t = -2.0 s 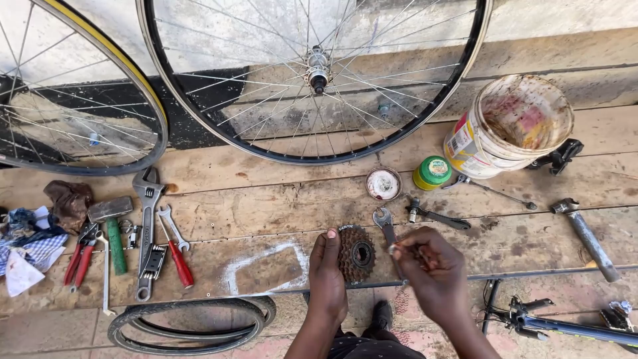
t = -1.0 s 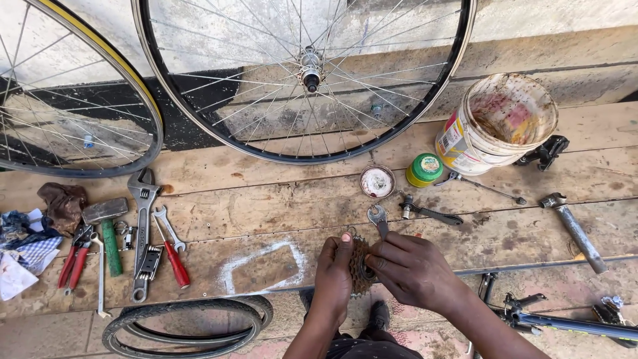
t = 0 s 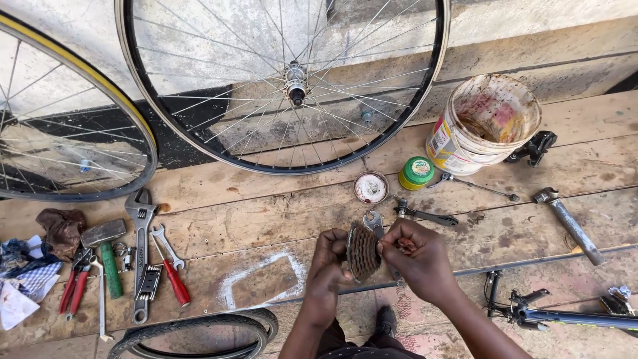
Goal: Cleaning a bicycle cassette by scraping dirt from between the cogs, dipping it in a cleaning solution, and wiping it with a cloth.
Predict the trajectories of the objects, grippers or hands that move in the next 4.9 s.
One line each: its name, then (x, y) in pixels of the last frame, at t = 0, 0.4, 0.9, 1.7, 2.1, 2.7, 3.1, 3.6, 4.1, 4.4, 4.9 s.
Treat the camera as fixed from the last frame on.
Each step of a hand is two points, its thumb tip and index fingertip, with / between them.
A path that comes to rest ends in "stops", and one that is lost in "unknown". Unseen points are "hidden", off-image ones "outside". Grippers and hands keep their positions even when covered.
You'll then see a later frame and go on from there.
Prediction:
rusty bicycle cassette: (362, 252) (351, 253) (353, 256) (355, 256) (348, 254) (340, 252) (332, 263) (272, 290) (242, 280) (255, 249) (266, 232)
small reddish cleaning rag: (404, 245) (378, 265) (383, 269) (395, 249) (370, 272) (411, 267) (403, 254) (347, 255) (335, 234) (328, 228) (299, 243)
left hand: (345, 276)/(348, 240) (341, 248)/(346, 243) (347, 240)/(346, 246) (343, 257)/(348, 240) (351, 244)/(335, 262) (319, 239)/(327, 232) (325, 259)/(322, 253) (260, 288)/(258, 282) (228, 272)/(234, 265) (242, 240)/(250, 237) (253, 232)/(260, 220)
right hand: (381, 245)/(386, 254) (363, 258)/(368, 262) (363, 261)/(371, 270) (374, 252)/(381, 257) (365, 256)/(374, 264) (413, 244)/(402, 243) (410, 266)/(416, 247) (358, 269)/(363, 248) (353, 234)/(366, 239) (331, 225)/(327, 219) (286, 239)/(289, 243)

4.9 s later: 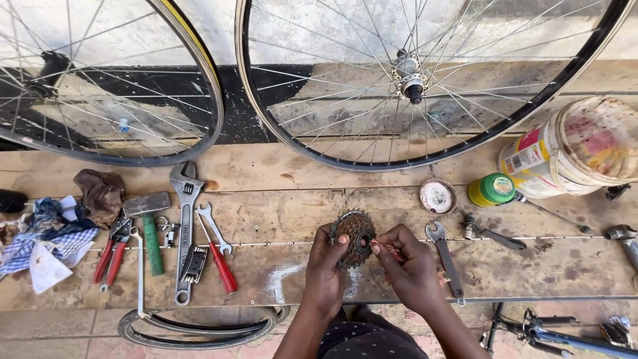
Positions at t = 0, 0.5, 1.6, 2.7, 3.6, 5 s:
rusty bicycle cassette: (355, 238) (389, 285) (341, 300) (359, 280) (368, 278) (351, 282)
small reddish cleaning rag: (391, 255) (421, 287) (374, 303) hidden (394, 307) (408, 286)
left hand: (347, 238)/(345, 222) (381, 268)/(383, 268) (353, 267)/(347, 281) (366, 265)/(371, 264) (366, 303)/(363, 248) (334, 253)/(355, 252)
right hand: (375, 248)/(378, 253) (407, 279)/(411, 283) (355, 298)/(369, 305) (380, 281)/(385, 293) (390, 276)/(390, 291) (435, 238)/(439, 225)

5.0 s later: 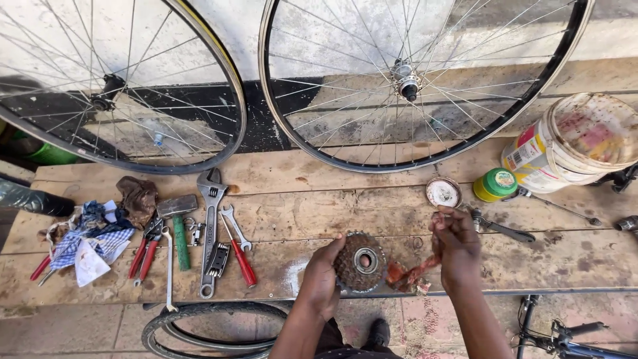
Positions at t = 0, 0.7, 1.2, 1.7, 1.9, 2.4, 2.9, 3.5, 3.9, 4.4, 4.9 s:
rusty bicycle cassette: (360, 262) (353, 254) (347, 244) (350, 237) (351, 244) (353, 251) (343, 233) (377, 251) (325, 244) (311, 242) (310, 242)
small reddish cleaning rag: (415, 271) (404, 239) (366, 246) (364, 254) (372, 256) (403, 241) (412, 213) (400, 224) (385, 244) (374, 235) (376, 233)
left hand: (343, 234)/(363, 236) (331, 230)/(346, 228) (325, 222)/(348, 236) (333, 228)/(342, 252) (324, 223)/(350, 233) (327, 228)/(352, 233) (307, 232)/(343, 221) (361, 252)/(371, 236) (313, 233)/(317, 233) (283, 231)/(293, 224) (201, 256)/(203, 246)
right hand: (438, 225)/(441, 212) (412, 245)/(407, 232) (355, 264)/(352, 253) (360, 253)/(358, 252) (391, 241)/(378, 245) (416, 247)/(399, 233) (406, 233)/(415, 206) (406, 194)/(394, 207) (384, 218)/(388, 232) (390, 219)/(392, 215) (386, 227)/(398, 219)

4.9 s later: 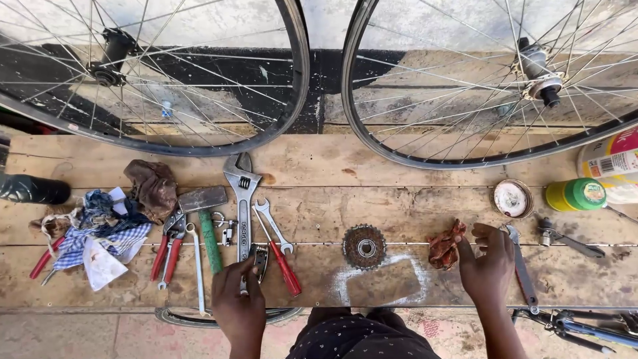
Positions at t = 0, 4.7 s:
rusty bicycle cassette: (364, 246) (548, 232)
small reddish cleaning rag: (446, 245) outside
left hand: (251, 268)/(253, 258) (568, 246)/(537, 215)
right hand: (459, 240)/(474, 232) outside

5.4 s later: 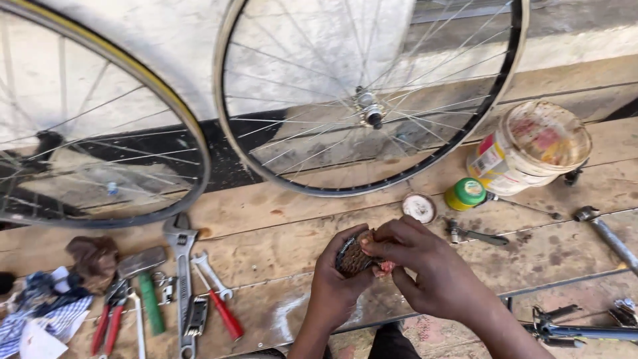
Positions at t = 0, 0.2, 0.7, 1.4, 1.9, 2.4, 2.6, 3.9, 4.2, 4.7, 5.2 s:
rusty bicycle cassette: (356, 255) (336, 272) (328, 261) (331, 275) (325, 282) (322, 285) (320, 285) (344, 305) (340, 303) (332, 302) (334, 301)
small reddish cleaning rag: (382, 263) (358, 269) (348, 268) (352, 272) (330, 290) (322, 298) (318, 300) (373, 294) (371, 310) (366, 305) (369, 303)
left hand: (379, 270)/(369, 229) (356, 288)/(343, 244) (345, 278)/(333, 236) (356, 288)/(343, 262) (347, 292)/(347, 269) (344, 298)/(341, 279) (333, 306)/(340, 284) (359, 322)/(347, 289) (360, 319)/(349, 289) (350, 317)/(339, 283) (345, 313)/(337, 285)
right hand: (398, 258)/(365, 244) (375, 259)/(343, 265) (369, 262)/(341, 259) (369, 266)/(336, 264) (339, 286)/(323, 281) (343, 305)/(316, 287) (328, 307)/(324, 295) (363, 286)/(364, 285) (359, 302)/(360, 309) (366, 291)/(376, 298) (372, 294)/(361, 277)

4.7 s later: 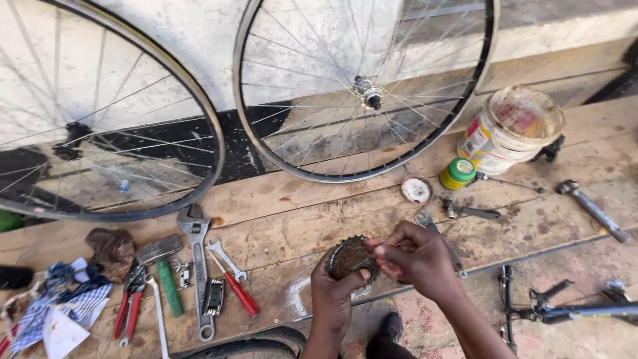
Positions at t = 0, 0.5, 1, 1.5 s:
left hand: (370, 271)/(356, 245) (365, 267)/(355, 246) (374, 281)/(368, 250) (362, 258)/(350, 244)
right hand: (383, 246)/(392, 250) (390, 244)/(378, 231) (382, 256)/(374, 234) (383, 248)/(383, 252)

